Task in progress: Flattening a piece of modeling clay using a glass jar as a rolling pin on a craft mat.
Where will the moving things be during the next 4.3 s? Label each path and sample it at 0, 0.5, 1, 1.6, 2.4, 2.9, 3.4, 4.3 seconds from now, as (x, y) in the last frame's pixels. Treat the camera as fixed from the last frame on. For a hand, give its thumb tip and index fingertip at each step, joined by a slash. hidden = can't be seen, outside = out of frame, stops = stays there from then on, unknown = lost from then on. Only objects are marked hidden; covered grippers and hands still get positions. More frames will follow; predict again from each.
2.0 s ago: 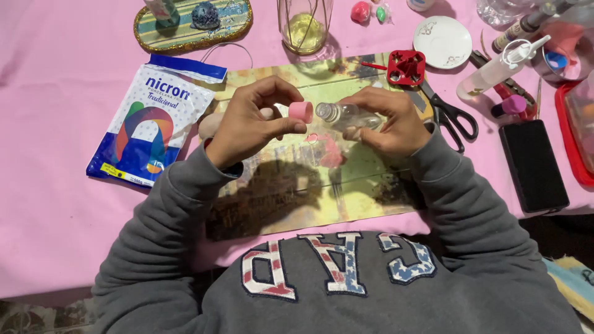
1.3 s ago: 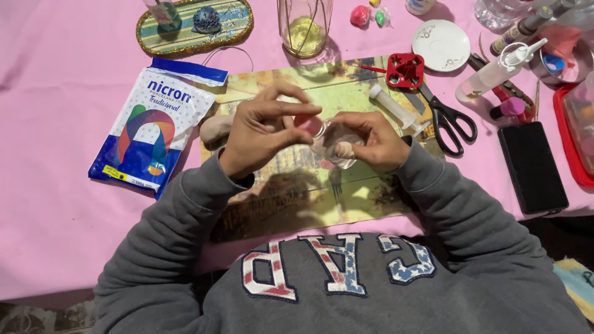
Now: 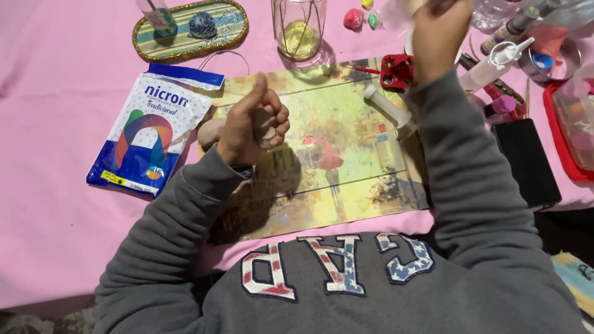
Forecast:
small clear plastic bottle: (408, 9) outside outside outside stops
beige piece of modeling clay: (265, 126) (259, 127) (283, 134) (290, 154) (312, 141) (311, 137) (308, 137) (313, 135)
left hand: (265, 75)/(274, 108) (258, 73)/(257, 125) (290, 104)/(298, 115) (280, 99)/(327, 108) (328, 150)/(296, 149) (324, 155)/(294, 140) (314, 139)/(295, 147) (326, 144)/(312, 148)
right hand: (413, 12)/outside outside outside (286, 145)/(284, 101) (320, 116)/(300, 143) (306, 130)/(307, 146) (313, 121)/(304, 139) (318, 117)/(324, 142)

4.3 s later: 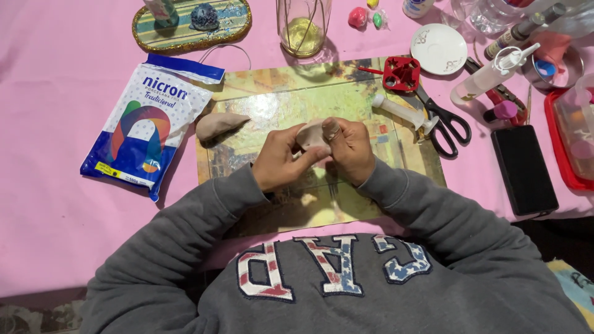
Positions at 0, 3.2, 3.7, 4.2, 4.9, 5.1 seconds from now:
clear glass bottle with red cap: hidden hidden hidden (385, 111) (339, 141) (332, 141)
left hand: (327, 149)/(312, 152) (333, 195)/(337, 137) (330, 163)/(317, 102) (332, 183)/(295, 103) (312, 182)/(302, 121) (336, 142)/(303, 83)
right hand: (319, 120)/(324, 146) outside unknown

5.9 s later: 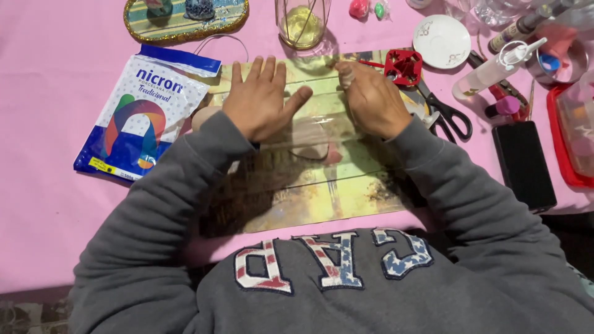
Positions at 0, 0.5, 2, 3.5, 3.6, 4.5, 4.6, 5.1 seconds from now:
clear glass bottle with red cap: (317, 119) (320, 122) (310, 116) (319, 127) (317, 115) (310, 112) (317, 128) (315, 187)
left hand: (312, 94)/(283, 64) (311, 120)/(281, 77) (299, 103)/(265, 60) (313, 142)/(280, 80) (307, 115)/(273, 65) (296, 85)/(271, 58) (300, 115)/(277, 83) (306, 118)/(306, 101)
right hand: (345, 74)/(333, 66) (345, 90)/(333, 78) (338, 76)/(327, 50) (338, 108)/(340, 71) (338, 83)/(338, 55) (321, 85)/(321, 80) (316, 131)/(325, 94) (341, 203)/(333, 155)

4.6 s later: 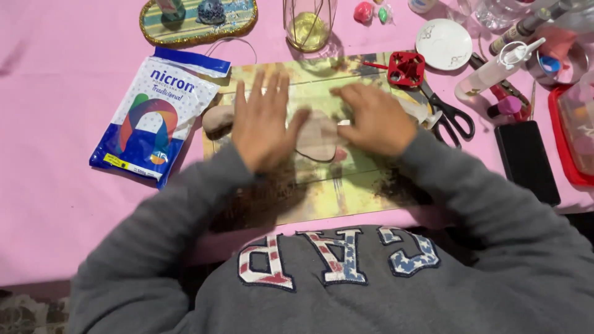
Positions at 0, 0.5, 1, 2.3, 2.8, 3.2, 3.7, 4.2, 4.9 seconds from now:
beige piece of modeling clay: (316, 136) (314, 135) (313, 136) (313, 137) (315, 129) (325, 130) (324, 106) (323, 128) (336, 86)
clear glass bottle with red cap: (325, 122) (322, 179) (339, 215) (345, 212) (344, 212) (342, 207) (343, 207) (345, 213) (347, 208)
left hand: (308, 109)/(286, 80) (313, 116)/(313, 100) (308, 110)/(308, 109) (314, 125)/(310, 118) (311, 137)/(304, 110) (324, 143)/(321, 115) (328, 123)/(321, 101) (305, 149)/(307, 134) (329, 105)/(331, 94)
right hand: (324, 126)/(333, 91) (347, 196)/(341, 147) (364, 228)/(370, 180) (368, 220)/(375, 180) (370, 222)/(376, 176) stops

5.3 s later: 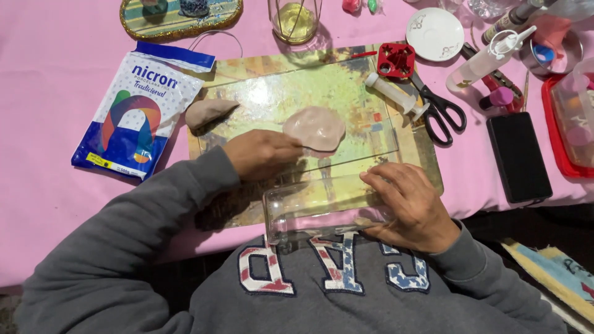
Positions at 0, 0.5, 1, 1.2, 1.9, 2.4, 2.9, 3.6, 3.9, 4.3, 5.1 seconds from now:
beige piece of modeling clay: (315, 129) (314, 128) (330, 139) (331, 132) (316, 140) (319, 148) (316, 146) (310, 130) (299, 129) stops
clear glass bottle with red cap: (332, 210) (333, 209) (332, 211) (332, 210) (333, 208) (329, 208) (336, 205) (336, 199) (338, 184) (318, 142) (306, 120)
left hand: (292, 158)/(305, 152) (321, 166)/(344, 152) (334, 150)/(346, 125) (329, 147)/(328, 112) (314, 155)/(308, 142) (316, 169)/(319, 130) (311, 156)/(290, 126) (309, 135)/(307, 108) (289, 99)/(277, 83) (304, 160)/(276, 117) (290, 117)/(262, 77)
right hand: (360, 221)/(363, 175) (359, 221)/(363, 176) (358, 222)/(362, 176) (358, 221)/(363, 176) (360, 222)/(364, 173) (357, 218)/(359, 172) (363, 224)/(372, 173) (364, 220)/(369, 168) (365, 202)/(372, 151) (338, 165)/(327, 109) (311, 94)/(317, 77)

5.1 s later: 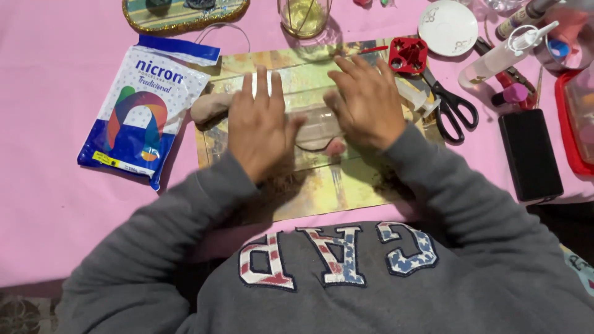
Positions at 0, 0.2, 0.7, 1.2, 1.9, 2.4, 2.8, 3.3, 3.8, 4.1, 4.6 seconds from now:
clear glass bottle with red cap: (319, 116) (315, 104) (319, 99) (328, 146) (318, 116) (320, 128) (319, 130) (313, 99) (309, 95) (312, 106) (314, 113)
left hand: (304, 113)/(274, 71) (297, 79)/(271, 48) (299, 82)/(278, 55) (315, 164)/(294, 111) (308, 121)/(279, 81) (309, 138)/(277, 92) (310, 145)/(279, 94) (303, 108)/(274, 69) (301, 89)/(273, 59) (305, 119)/(275, 73) (308, 124)/(277, 74)
right hand: (326, 89)/(330, 71) (320, 72)/(325, 49) (324, 65)/(323, 53) (351, 142)/(346, 97) (317, 96)/(325, 60) (314, 108)/(326, 67) (313, 119)/(328, 67) (311, 81)/(324, 38) (305, 67)/(317, 42) (308, 89)/(316, 49) (309, 100)/(314, 53)

